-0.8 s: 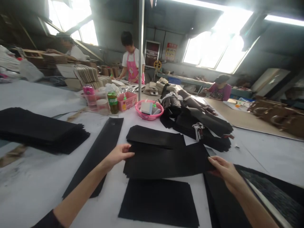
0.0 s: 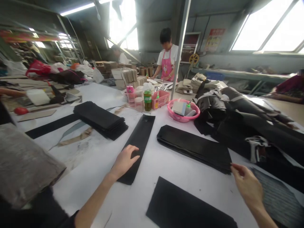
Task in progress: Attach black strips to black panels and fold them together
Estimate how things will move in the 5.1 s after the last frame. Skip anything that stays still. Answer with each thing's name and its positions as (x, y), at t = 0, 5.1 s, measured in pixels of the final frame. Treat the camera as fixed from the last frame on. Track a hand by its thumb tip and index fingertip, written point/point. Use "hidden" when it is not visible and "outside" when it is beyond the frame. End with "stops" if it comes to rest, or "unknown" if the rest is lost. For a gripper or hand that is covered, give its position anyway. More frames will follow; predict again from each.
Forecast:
long black strip: (281, 204) outside
right hand: (232, 167)/(231, 166) outside

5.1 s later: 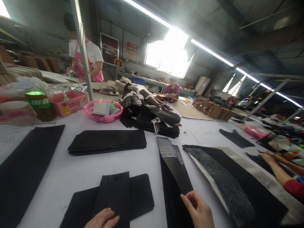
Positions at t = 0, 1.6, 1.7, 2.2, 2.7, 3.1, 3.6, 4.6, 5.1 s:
long black strip: (177, 179) (165, 210) (164, 210) (154, 200) outside (110, 222) (110, 214) (111, 208) (111, 209)
right hand: (182, 196)/(187, 205) (173, 186)/(177, 177) (170, 187)/(173, 178) (165, 168)/(166, 157) (126, 193)/(128, 180) (122, 192)/(121, 184) (126, 181)/(128, 189) stops

